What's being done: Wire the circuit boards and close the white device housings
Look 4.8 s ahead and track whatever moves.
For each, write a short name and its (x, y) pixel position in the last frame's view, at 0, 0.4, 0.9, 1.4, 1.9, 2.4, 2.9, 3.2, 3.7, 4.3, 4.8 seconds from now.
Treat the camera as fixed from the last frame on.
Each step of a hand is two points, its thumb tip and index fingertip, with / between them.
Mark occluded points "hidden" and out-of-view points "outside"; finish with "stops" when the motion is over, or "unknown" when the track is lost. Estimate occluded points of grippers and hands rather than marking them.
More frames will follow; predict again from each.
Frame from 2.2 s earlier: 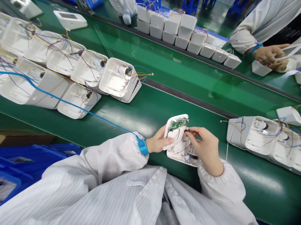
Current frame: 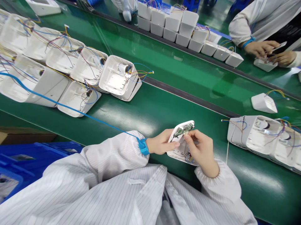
white display cover with circuit board: (181, 133) (181, 131) (181, 131) (180, 134) (180, 134) (179, 134) (180, 134) (179, 134) (183, 130) (184, 125) (179, 128)
left hand: (181, 145)/(183, 140) (180, 143)/(185, 137) (179, 142)/(183, 140) (180, 146)/(184, 143) (180, 145)/(185, 144) (179, 144)/(184, 141) (180, 144)/(183, 143) (179, 144)/(182, 143) (177, 142)/(186, 133) (183, 145)/(184, 116) (177, 150)/(183, 117)
right hand: (186, 134)/(187, 140) (186, 134)/(187, 137) (187, 132)/(190, 132) (186, 136)/(190, 123) (186, 135)/(191, 123) (186, 135)/(191, 122) (185, 134)/(190, 122) (185, 135)/(190, 123) (188, 135)/(191, 129) (186, 135)/(183, 134) (209, 104)/(205, 102)

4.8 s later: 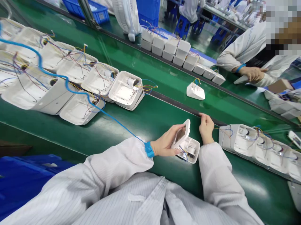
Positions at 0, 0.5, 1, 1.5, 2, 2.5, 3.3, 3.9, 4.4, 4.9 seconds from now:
white housing base with wires: (196, 91) (196, 95) (208, 122) (212, 129) stops
left hand: (181, 154)/(184, 125) (181, 156)/(186, 127) (180, 155)/(185, 127) (183, 147)/(185, 123) stops
right hand: (203, 114)/(199, 113) (195, 102)/(196, 103) (200, 128)/(200, 130) (192, 137)/(192, 139) (183, 138)/(183, 138) (186, 137)/(184, 137) (182, 137)/(181, 137) (183, 137)/(180, 137) (184, 137)/(181, 138) (183, 137)/(181, 139)

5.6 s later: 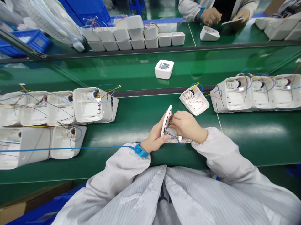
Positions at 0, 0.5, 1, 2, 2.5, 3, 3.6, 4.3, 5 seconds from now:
white display cover with circuit board: (166, 121) (170, 122) (164, 120) (165, 120) (172, 124) (179, 132) (178, 131) (176, 127) (172, 130)
white housing base with wires: (177, 136) (177, 136) (177, 136) (177, 136) (177, 136) (177, 136) (179, 135) (176, 130) (168, 122)
left hand: (168, 138)/(169, 113) (172, 138)/(170, 113) (168, 136)/(164, 112) (170, 136)/(166, 112) (175, 140)/(172, 116) (177, 149)/(182, 126) (179, 145)/(178, 120) (176, 138)/(174, 118) (166, 125)/(169, 119)
right hand: (168, 124)/(172, 125) (169, 123)/(171, 125) (177, 121)/(177, 120) (172, 136)/(176, 138) (176, 125)/(175, 125) (182, 112)/(179, 111) (175, 113)/(173, 112) (174, 113)/(173, 111) (174, 117)/(172, 111)

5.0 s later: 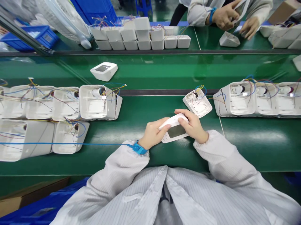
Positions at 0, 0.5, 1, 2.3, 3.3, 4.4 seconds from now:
white display cover with circuit board: (175, 131) (179, 133) (175, 130) (167, 118) (173, 114) (175, 112)
white housing base with wires: (174, 122) (176, 125) (172, 119) (167, 124) (174, 119) (177, 117)
left hand: (170, 125)/(172, 120) (174, 131)/(175, 121) (167, 124)/(168, 117) (174, 132)/(165, 115) (173, 127)/(163, 115) (171, 126)/(161, 109)
right hand: (178, 118)/(175, 112) (179, 118)/(180, 118) (176, 119)/(176, 112) (173, 129)/(169, 116) (173, 126)/(169, 115) (173, 125)/(172, 113)

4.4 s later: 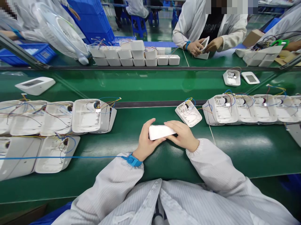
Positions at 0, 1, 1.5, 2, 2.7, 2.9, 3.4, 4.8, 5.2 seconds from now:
white display cover with circuit board: (161, 127) (156, 116) (146, 80) outside stops
white housing base with wires: (161, 132) (156, 121) (148, 85) outside stops
white housing base with wires: (189, 114) (189, 114) (189, 114) (189, 112) (167, 134) (162, 135) (91, 159) (94, 158) (32, 164)
left hand: (164, 137)/(154, 120) (151, 121)/(145, 112) (146, 89)/(144, 86) (151, 103)/(152, 101) (161, 128)/(164, 120) (153, 132)/(157, 123) (88, 159)/(81, 152) (108, 164)/(93, 155) (53, 176)/(26, 168)
right hand: (166, 135)/(164, 124) (167, 125)/(164, 118) (166, 127)/(163, 126) (176, 121)/(174, 115) (177, 125)/(175, 120) (175, 121)/(175, 118) (169, 128)/(168, 126) stops

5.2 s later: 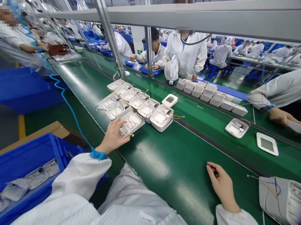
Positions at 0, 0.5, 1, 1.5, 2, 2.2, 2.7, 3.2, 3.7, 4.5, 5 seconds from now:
white housing base with wires: (237, 128) (237, 128) (237, 128) (237, 128) (237, 128) (207, 112) (198, 125) (201, 162) (200, 168) (205, 181) (205, 181)
white display cover with circuit board: (267, 144) (267, 144) (267, 144) (267, 144) (267, 144) (267, 144) (267, 144) (224, 117) (227, 128) (267, 160) (278, 154)
left hand: (129, 135)/(127, 123) (131, 130)/(129, 120) (134, 138)/(122, 128) (199, 160)/(202, 150) (198, 155)/(200, 150) (197, 146)/(198, 143) (190, 137)/(190, 130) (201, 160)/(205, 161) (200, 160)/(204, 162) (199, 156)/(203, 153) (193, 144)/(206, 153)
right hand: (208, 166)/(207, 164) (208, 166)/(207, 165) (208, 165)/(207, 164) (212, 160)/(212, 156) (211, 128)/(213, 125) (210, 129)/(210, 131) (212, 145)/(209, 141) (211, 125)/(214, 122) (232, 136)/(240, 135) (216, 168)/(217, 157) (222, 175)/(217, 182)

